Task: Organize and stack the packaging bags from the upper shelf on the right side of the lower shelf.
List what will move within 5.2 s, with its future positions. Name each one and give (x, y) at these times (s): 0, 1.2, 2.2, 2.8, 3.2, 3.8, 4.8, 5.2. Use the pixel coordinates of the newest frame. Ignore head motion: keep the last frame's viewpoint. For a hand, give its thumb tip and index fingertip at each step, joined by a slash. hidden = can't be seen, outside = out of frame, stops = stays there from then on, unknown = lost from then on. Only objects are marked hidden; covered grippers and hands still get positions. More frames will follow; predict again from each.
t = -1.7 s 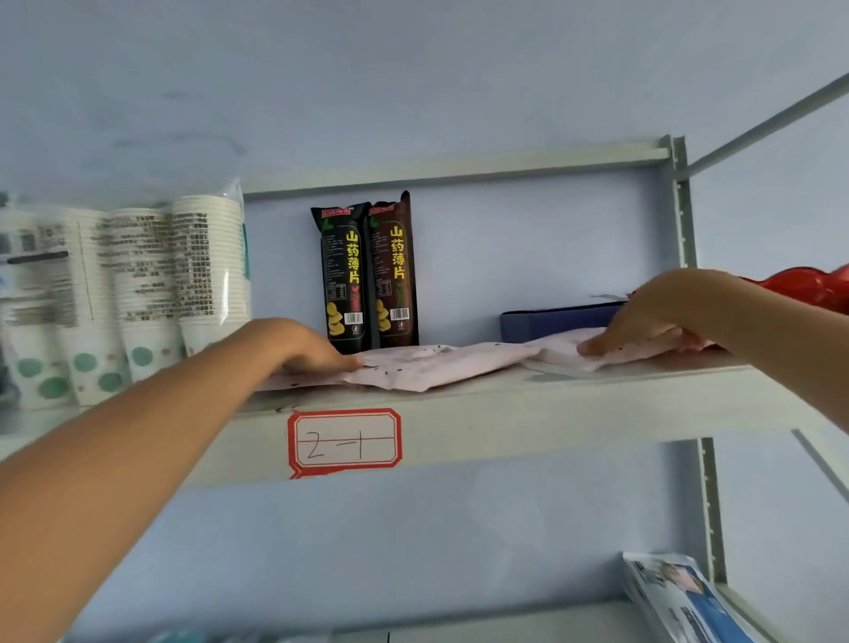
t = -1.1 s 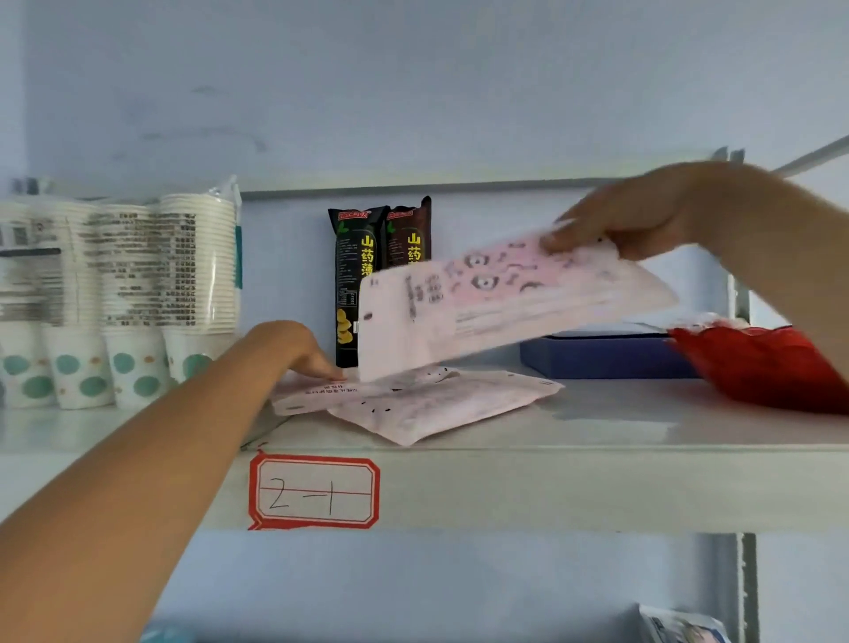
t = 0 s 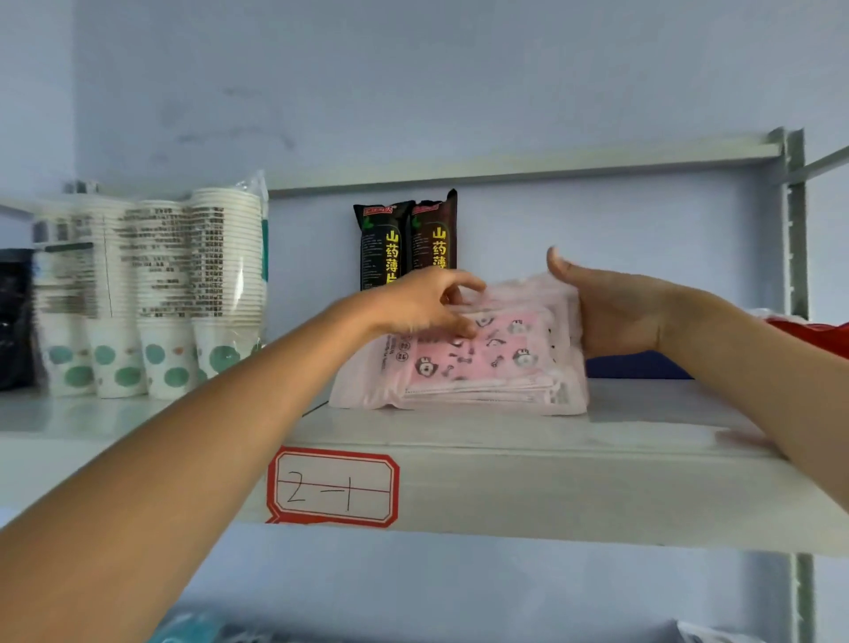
pink cartoon mask bag: hidden (449, 384) (464, 327) (465, 334) (475, 341) (475, 328) outside outside
pink cartoon mask bag: (531, 292) (575, 323) (569, 376) hidden hidden hidden hidden hidden
pink cartoon mask bag: (462, 355) (581, 275) (578, 327) hidden hidden hidden hidden hidden
left hand: (486, 330)/(488, 286) (418, 375)/(362, 383) (422, 311)/(413, 301) (435, 308)/(392, 276) (418, 332)/(435, 318) (414, 339)/(429, 309) outside outside
right hand: (532, 256)/(500, 307) (608, 273)/(623, 270) (552, 309)/(546, 313) (519, 327)/(512, 321) (548, 354)/(522, 337) (548, 368)/(522, 340) outside outside

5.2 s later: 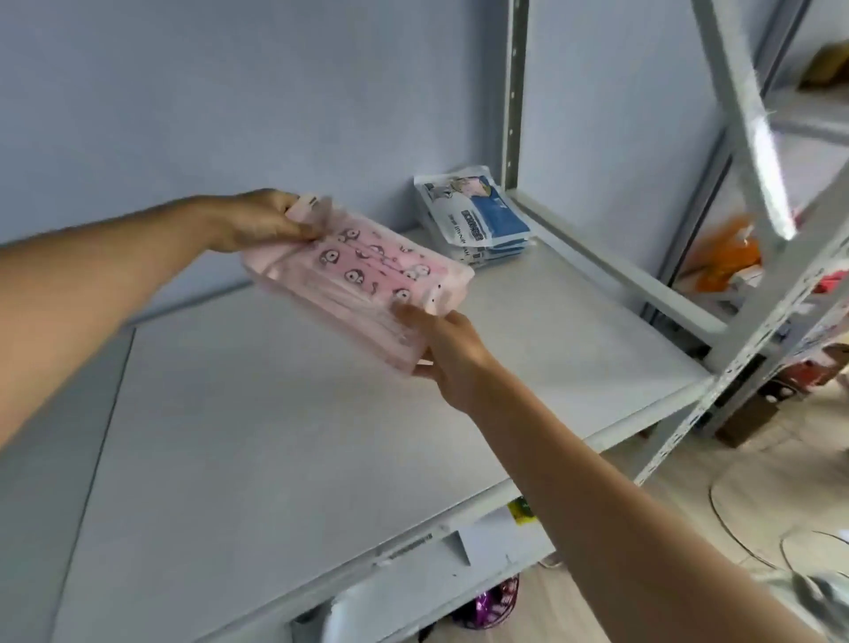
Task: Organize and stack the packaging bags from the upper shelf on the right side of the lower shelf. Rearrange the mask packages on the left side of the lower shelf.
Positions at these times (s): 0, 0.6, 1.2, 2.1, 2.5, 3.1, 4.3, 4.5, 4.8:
pink cartoon mask bag: (361, 278) (406, 245) stops
left hand: (322, 232)/(321, 230) (391, 207)/(397, 179) (364, 239)/(362, 229) outside outside outside outside outside outside
right hand: (393, 308)/(393, 300) (392, 272)/(405, 273) (420, 315)/(429, 319) outside outside outside outside outside outside/(72, 364)

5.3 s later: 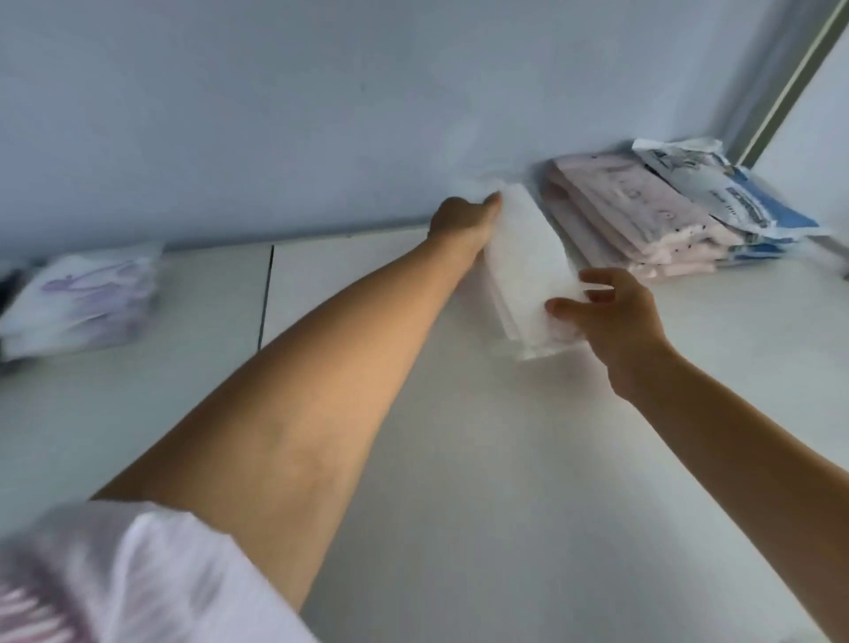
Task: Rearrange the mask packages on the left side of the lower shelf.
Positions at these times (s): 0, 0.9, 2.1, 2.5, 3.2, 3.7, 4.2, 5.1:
stack of plain white masks: (531, 272) (530, 248) stops
stack of black masks: hidden hidden outside outside (106, 210) (178, 280) (237, 220) (443, 254)
left hand: (499, 191)/(474, 218) (376, 179)/(347, 215) outside outside outside/(73, 138) (22, 139)/(140, 165) (201, 78)/(167, 139) (409, 174)/(396, 212)
right hand: (544, 299)/(573, 271) (457, 275)/(466, 276) outside outside (147, 380)/(186, 287) (159, 383)/(222, 286) (221, 310)/(275, 244) (455, 276)/(473, 266)

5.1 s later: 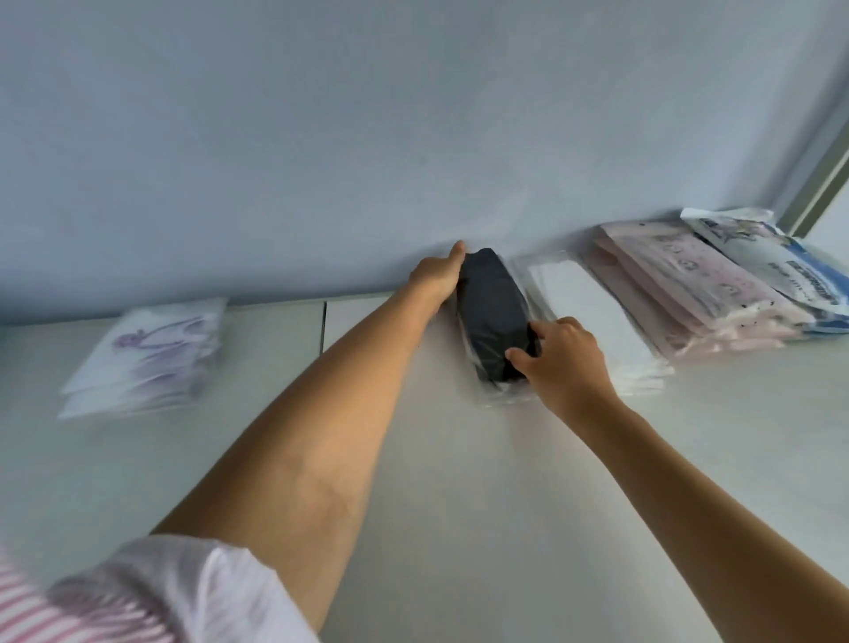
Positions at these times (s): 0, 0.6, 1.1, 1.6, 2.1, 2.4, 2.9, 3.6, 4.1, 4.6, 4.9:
stack of white masks with purple loops: (149, 355) (149, 355) (144, 367) (188, 379) (298, 415) (312, 388) (316, 380) (389, 311) (372, 317) stops
left hand: (462, 240)/(444, 272) (200, 260)/(213, 257) (131, 344)/(117, 348) (144, 361)/(147, 324) (226, 421)/(215, 299) (254, 423)/(295, 340) (281, 343)/(283, 353) (371, 268)/(341, 291) outside outside outside
right hand: (511, 343)/(526, 333) (345, 341)/(346, 330) (185, 361)/(191, 364) (221, 387)/(273, 332) (311, 458)/(369, 352) (317, 427)/(362, 377) (331, 424)/(362, 387) (406, 327)/(421, 285) (177, 337)/(178, 325) outside outside

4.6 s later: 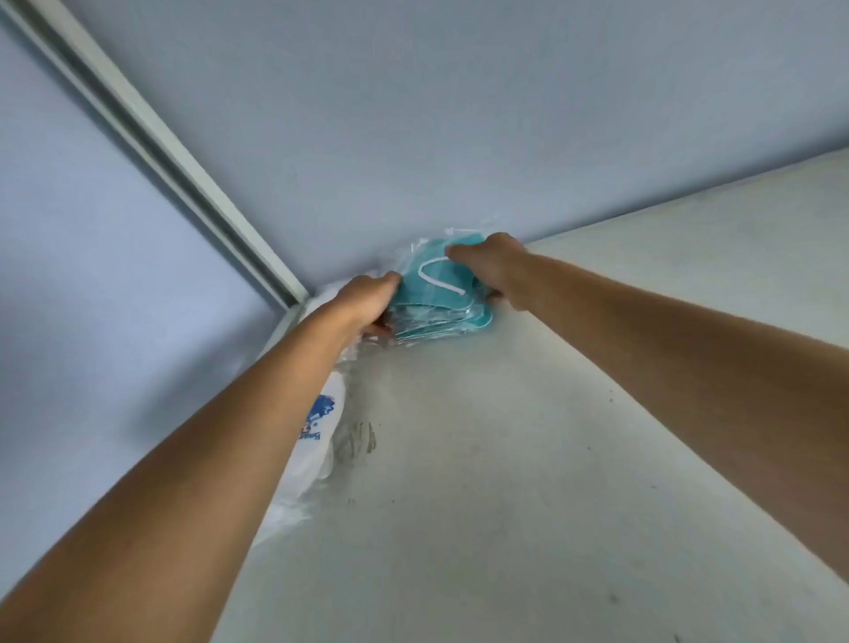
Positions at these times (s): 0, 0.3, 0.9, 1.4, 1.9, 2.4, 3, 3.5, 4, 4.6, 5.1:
stack of teal masks: (440, 288) (449, 292) (698, 271) outside outside outside outside outside outside stops
stack of white masks with blue print: (312, 431) (312, 431) (312, 431) (312, 431) (312, 431) (312, 431) (312, 431) (312, 431) (312, 431) (312, 431) (246, 458)
left hand: (396, 277)/(400, 303) (411, 288)/(419, 302) (668, 262)/(672, 258) outside unknown
right hand: (447, 252)/(461, 262) (459, 276)/(474, 269) (719, 254)/(741, 172) outside outside outside outside outside outside (459, 423)/(458, 389) (297, 401)/(331, 417)

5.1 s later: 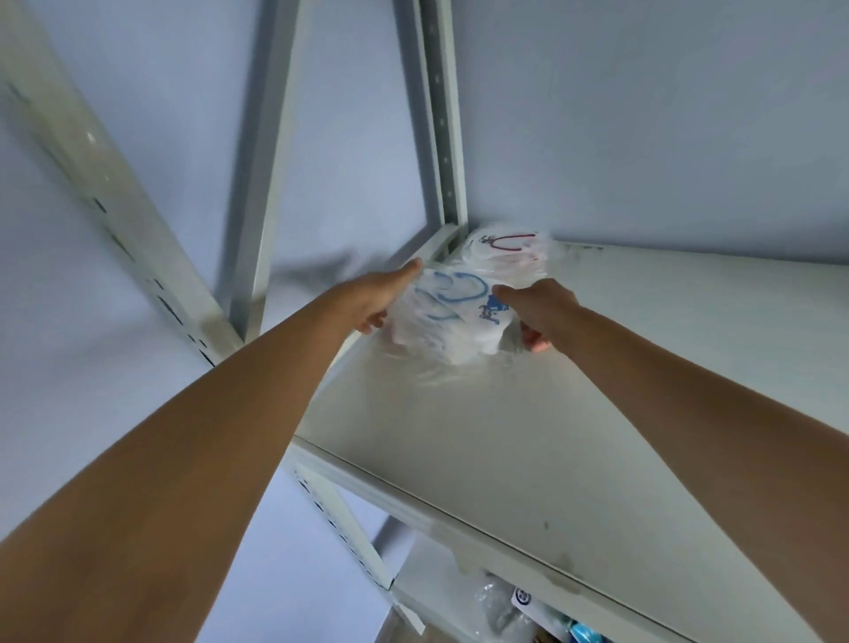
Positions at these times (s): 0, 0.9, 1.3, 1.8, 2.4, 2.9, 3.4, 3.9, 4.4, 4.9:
stack of white masks with blue print: (448, 313) (544, 362) outside outside outside outside outside outside outside outside
left hand: (424, 258)/(404, 302) (528, 348)/(524, 350) (754, 377)/(706, 336) outside outside outside outside outside/(796, 250) outside/(818, 194) (491, 211)/(495, 219)
right hand: (493, 290)/(512, 314) (555, 355)/(567, 344) (777, 410)/(782, 340) outside outside outside outside outside outside (648, 261)/(656, 280)

